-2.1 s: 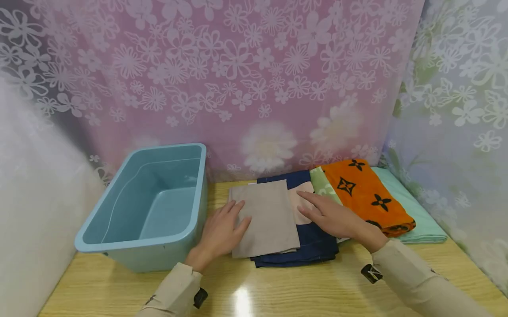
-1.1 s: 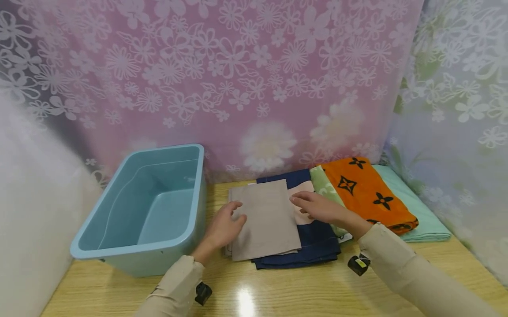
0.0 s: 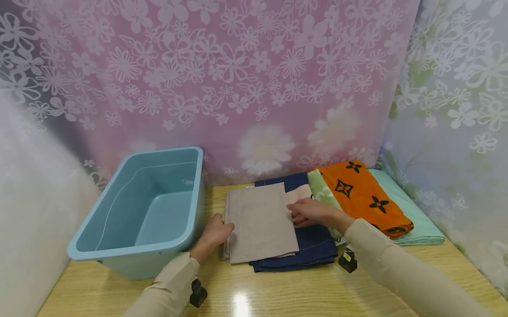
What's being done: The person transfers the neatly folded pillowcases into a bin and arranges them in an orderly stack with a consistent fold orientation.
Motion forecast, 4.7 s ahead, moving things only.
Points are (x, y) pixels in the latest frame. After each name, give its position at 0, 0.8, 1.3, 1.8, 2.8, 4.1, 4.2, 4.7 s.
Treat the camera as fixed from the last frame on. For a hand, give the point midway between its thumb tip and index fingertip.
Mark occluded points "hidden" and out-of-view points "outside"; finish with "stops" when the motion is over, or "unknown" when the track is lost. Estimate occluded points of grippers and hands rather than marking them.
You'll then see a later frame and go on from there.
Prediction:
beige folded pillowcase: (261, 223) (260, 220) (261, 220) (260, 218) (269, 200) (199, 179) (196, 180) (172, 184)
left hand: (232, 219) (243, 219) (240, 218) (241, 215) (246, 193) (182, 169) (180, 170) (155, 175)
right hand: (293, 208) (286, 211) (286, 208) (284, 200) (291, 173) (231, 154) (229, 154) (207, 158)

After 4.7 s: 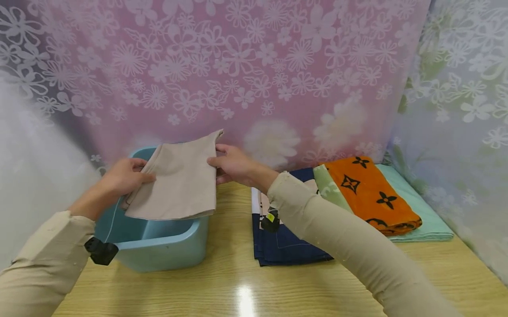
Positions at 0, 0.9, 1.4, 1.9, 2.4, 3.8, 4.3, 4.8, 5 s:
beige folded pillowcase: (179, 180) (154, 193) (152, 193) (153, 195) (169, 215) stops
left hand: (161, 170) (134, 192) (136, 193) (136, 193) (140, 192) (226, 177) (262, 200) (278, 211) (280, 216)
right hand: (212, 154) (189, 166) (190, 166) (190, 167) (186, 172) (259, 176) (294, 185) (310, 201) unknown

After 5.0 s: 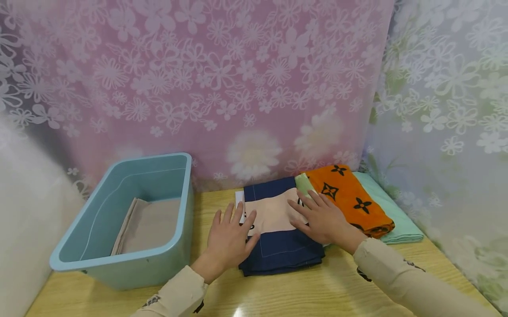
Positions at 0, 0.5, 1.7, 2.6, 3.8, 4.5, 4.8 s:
left hand: (263, 223) (259, 226) (239, 219) (252, 229) stops

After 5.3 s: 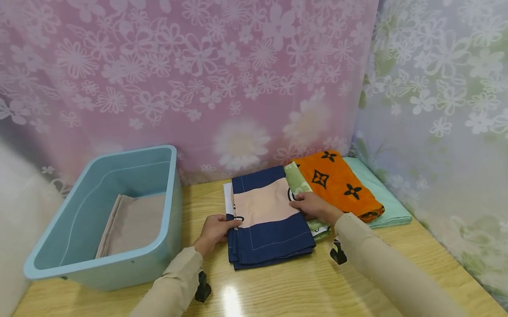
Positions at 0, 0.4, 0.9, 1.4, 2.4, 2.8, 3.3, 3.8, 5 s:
navy and peach folded pillowcase: (268, 215) (270, 213) (271, 204) (267, 180) (204, 178) (170, 187) (146, 188) (132, 196) (112, 203)
left hand: (240, 224) (245, 221) (246, 204) (235, 177) (171, 165) (139, 174) (118, 174) (106, 183) unknown
right hand: (298, 204) (296, 195) (298, 179) (296, 150) (241, 142) (210, 151) (191, 155) (177, 163) (159, 170)

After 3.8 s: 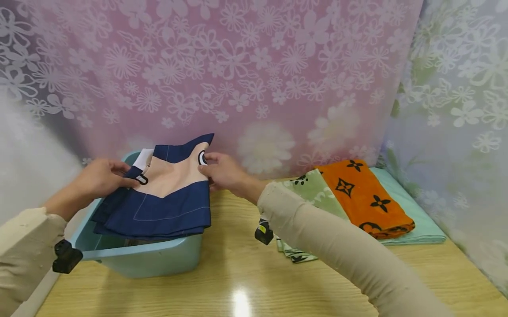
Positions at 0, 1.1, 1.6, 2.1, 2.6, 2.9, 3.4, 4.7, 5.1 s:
navy and peach folded pillowcase: (165, 190) (148, 195) (149, 197) (148, 201) (164, 216) stops
right hand: (206, 162) (188, 167) (188, 169) (186, 173) (213, 166) (229, 166) (257, 172) (315, 190) unknown

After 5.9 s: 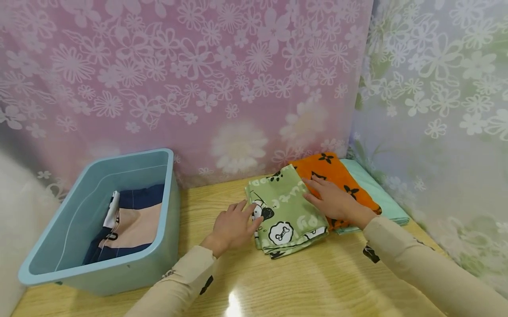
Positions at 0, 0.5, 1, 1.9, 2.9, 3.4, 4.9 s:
green cartoon-print folded pillowcase: (285, 211) (285, 211) (285, 211) (284, 208) (284, 208) (281, 209) (249, 175)
left hand: (264, 210) (257, 209) (254, 211) (263, 209) (268, 215) (264, 215) (225, 172)
right hand: (308, 187) (312, 183) (311, 188) (304, 193) (301, 189) (300, 183) (285, 146)

